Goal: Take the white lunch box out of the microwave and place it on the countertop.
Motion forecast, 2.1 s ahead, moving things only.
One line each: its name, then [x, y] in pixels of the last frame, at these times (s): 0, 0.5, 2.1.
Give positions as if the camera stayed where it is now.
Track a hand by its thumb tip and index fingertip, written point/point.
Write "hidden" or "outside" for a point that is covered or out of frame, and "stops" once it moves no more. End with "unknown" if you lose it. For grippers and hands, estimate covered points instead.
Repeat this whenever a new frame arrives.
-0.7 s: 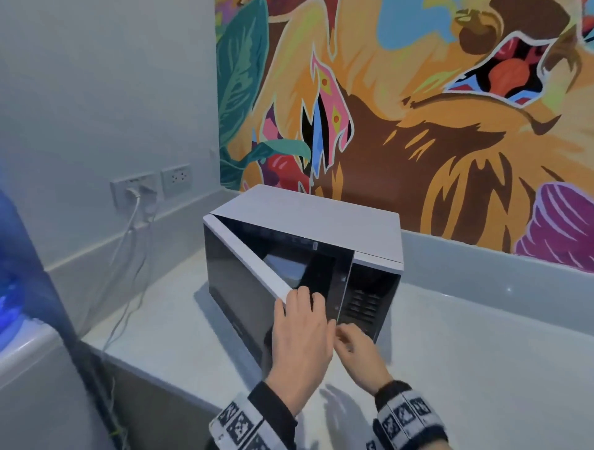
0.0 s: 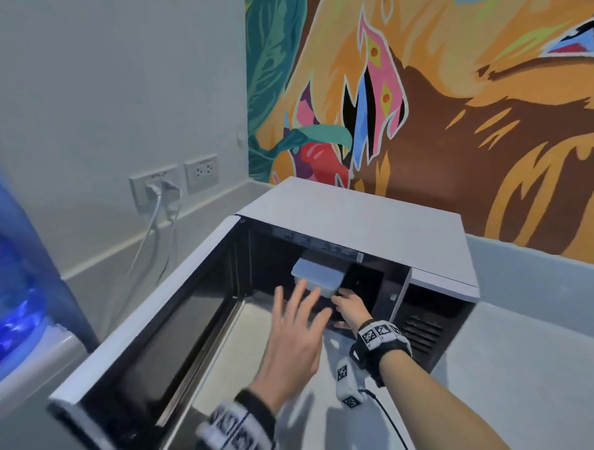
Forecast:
white lunch box: [318, 274] [321, 278] outside
left hand: [311, 342]/[324, 316] [302, 269]/[300, 274] outside
right hand: [332, 299]/[332, 293] [338, 275]/[341, 281] outside

